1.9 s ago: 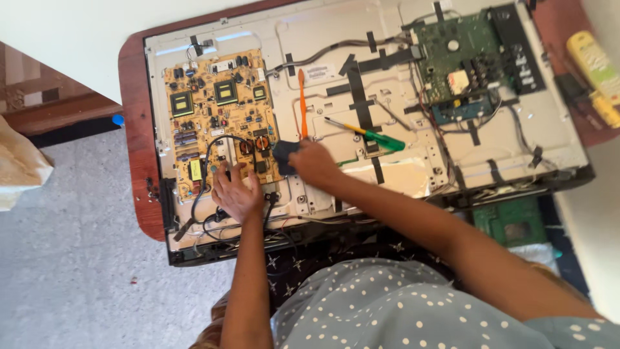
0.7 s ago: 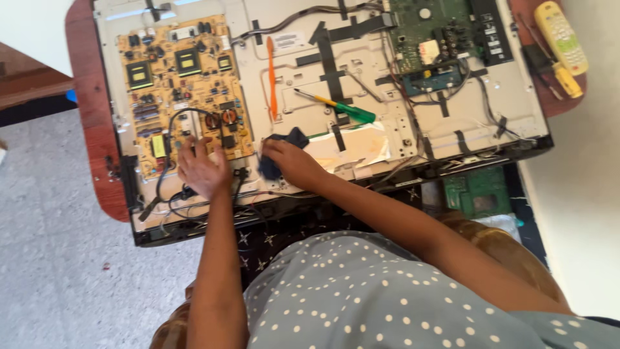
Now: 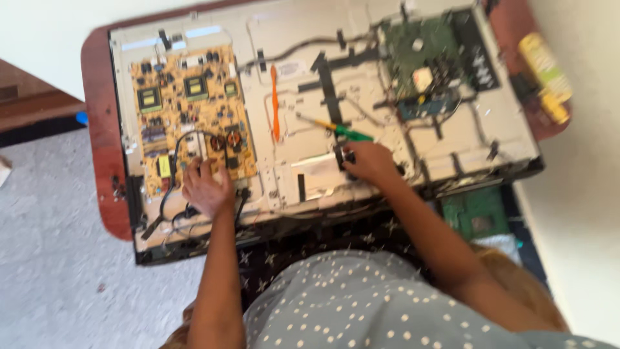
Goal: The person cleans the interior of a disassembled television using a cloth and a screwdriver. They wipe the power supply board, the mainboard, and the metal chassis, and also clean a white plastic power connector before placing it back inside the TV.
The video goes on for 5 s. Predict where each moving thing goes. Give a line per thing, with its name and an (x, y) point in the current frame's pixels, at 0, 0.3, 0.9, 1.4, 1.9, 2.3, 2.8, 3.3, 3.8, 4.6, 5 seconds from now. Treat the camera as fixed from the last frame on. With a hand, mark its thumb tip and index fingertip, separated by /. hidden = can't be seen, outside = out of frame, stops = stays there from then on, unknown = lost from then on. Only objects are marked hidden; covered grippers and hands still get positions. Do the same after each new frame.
dark blue cloth: (346, 160) (356, 131) (282, 110) (327, 172) (343, 167) (349, 171) (358, 174) (392, 145) (394, 138) (424, 140) (465, 121)
silver foil cover with black tape: (327, 174) (308, 93) (287, 76) hidden hidden hidden hidden hidden hidden (326, 6) (326, 6)
right hand: (343, 166)/(344, 150) (337, 104)/(338, 108) (287, 96)/(282, 100) (332, 186)/(320, 166) (353, 175)/(341, 168) (359, 173)/(350, 164) (376, 170)/(363, 164) (397, 155)/(385, 141) (408, 154)/(394, 138) (453, 161)/(430, 147) (491, 130)/(479, 115)

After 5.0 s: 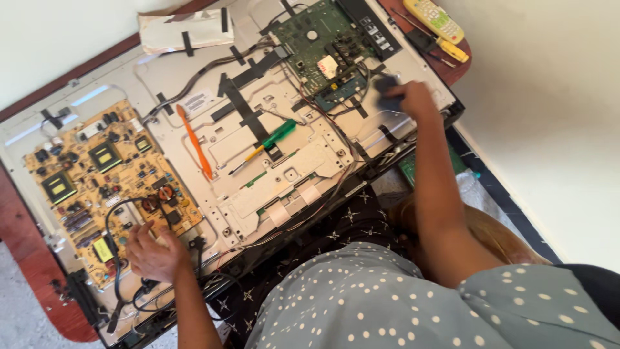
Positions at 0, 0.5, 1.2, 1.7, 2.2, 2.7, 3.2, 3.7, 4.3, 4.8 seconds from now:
dark blue cloth: (387, 93) (452, 82) (348, 123) (250, 188) (307, 148) (231, 210) (256, 187) (227, 196) (279, 163) (251, 174)
white power plug with black cord: (161, 241) (161, 239) (160, 249) (159, 249) (151, 254) (152, 253) (153, 250) (156, 264) stops
left hand: (159, 228)/(151, 226) (154, 223)/(147, 225) (161, 231)/(151, 231) (162, 233)/(153, 232) (160, 235)/(150, 232) (159, 235)/(149, 233) (159, 233)/(148, 231) (225, 220)/(199, 199) (227, 201)/(208, 182) (211, 203)/(207, 188)
right hand: (413, 94)/(398, 83) (432, 88)/(426, 77) (363, 139)/(351, 123) (279, 204)/(249, 198) (315, 171)/(297, 164) (259, 220)/(239, 222) (262, 203)/(251, 200) (237, 207)/(222, 195) (290, 165)/(277, 163) (272, 187)/(253, 179)

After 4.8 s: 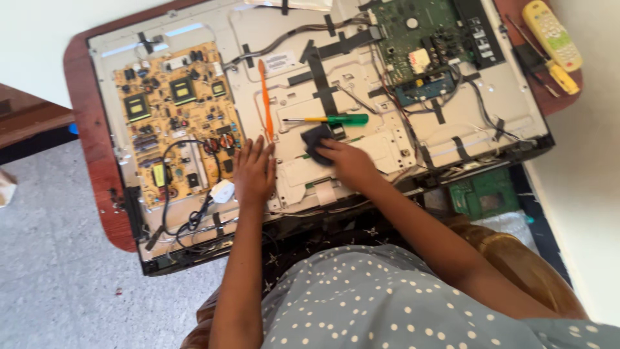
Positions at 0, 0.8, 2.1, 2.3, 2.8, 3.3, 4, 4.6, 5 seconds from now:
dark blue cloth: (318, 142) (295, 70) (207, 122) (206, 114) (158, 132) (200, 115) (179, 149) (195, 136) (205, 158)
left hand: (272, 159)/(272, 143) (274, 159)/(254, 138) (209, 128)/(206, 113) (226, 117)/(225, 111) (151, 131)/(153, 125) (190, 121)/(193, 113) (175, 150)/(184, 143) (186, 135)/(185, 132) (197, 158)/(191, 160)
right hand: (334, 160)/(318, 148) (317, 80)/(298, 70) (304, 186)/(294, 167) stops

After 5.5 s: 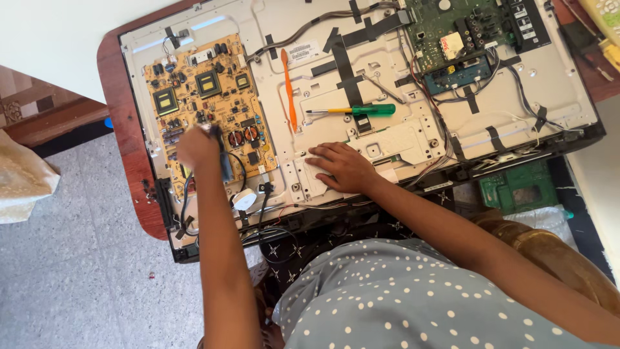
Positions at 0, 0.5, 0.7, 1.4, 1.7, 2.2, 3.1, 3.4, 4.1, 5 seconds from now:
dark blue cloth: (218, 143) (219, 146) (221, 155) (175, 171) (201, 175) (184, 164) (202, 174) (199, 168) (209, 170) (190, 136)
left hand: (210, 138)/(206, 139) (212, 139)/(205, 141) (213, 149)/(208, 148) (174, 175)/(168, 169) (196, 175)/(190, 171) (174, 164)/(171, 160) (202, 177)/(199, 172) (202, 175)/(200, 171) (205, 172)/(205, 168) (195, 146)/(190, 139)

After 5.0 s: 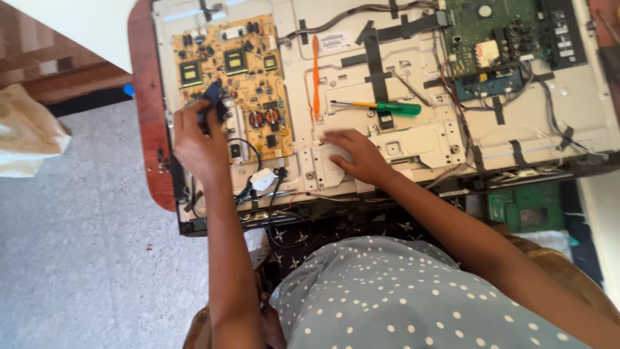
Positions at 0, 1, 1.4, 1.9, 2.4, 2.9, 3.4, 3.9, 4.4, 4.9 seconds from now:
dark blue cloth: (212, 104) (277, 138) (273, 101) (257, 62) (237, 53) (159, 64) (196, 66) (247, 58) (250, 53) (256, 59)
left hand: (215, 114)/(211, 107) (220, 136)/(197, 124) (211, 133)/(192, 123) (278, 90)/(266, 69) (253, 77)/(256, 63) (191, 83)/(176, 51) (213, 92)/(197, 70) (266, 86)/(258, 72) (270, 78)/(259, 62) (286, 78)/(257, 63)
right hand: (326, 158)/(318, 134) (295, 142)/(287, 144) (280, 121)/(270, 105) (331, 158)/(321, 137) (335, 162)/(326, 141) (338, 162)/(328, 143) (335, 162)/(326, 143) stops

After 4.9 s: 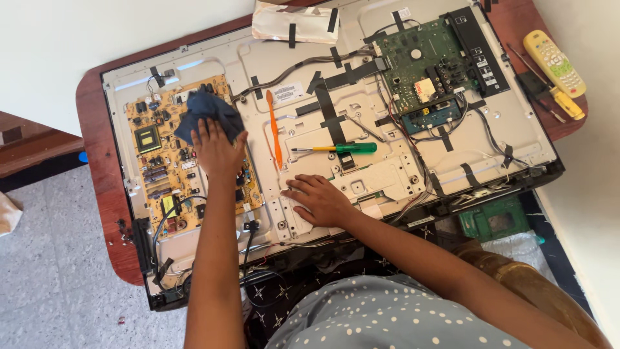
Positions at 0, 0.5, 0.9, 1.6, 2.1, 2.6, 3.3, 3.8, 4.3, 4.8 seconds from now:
dark blue cloth: (209, 115) (203, 109) (185, 120) (192, 120) (209, 131) (145, 132) (185, 91) (196, 84) (208, 92) (266, 155)
left hand: (242, 130)/(211, 118) (217, 136)/(204, 118) (206, 139)/(179, 128) (205, 145)/(188, 131) (215, 158)/(199, 138) (154, 144)/(141, 140) (187, 102)/(185, 86) (201, 105)/(191, 86) (216, 121)/(218, 100) (254, 160)/(258, 150)
right hand: (296, 208)/(284, 191) (296, 208)/(284, 190) (296, 208)/(284, 190) (296, 206)/(285, 189) (296, 207)/(285, 189) (298, 212)/(287, 194) (302, 203)/(291, 186) (301, 201)/(289, 184) (294, 200)/(283, 183) (274, 165)/(263, 139)

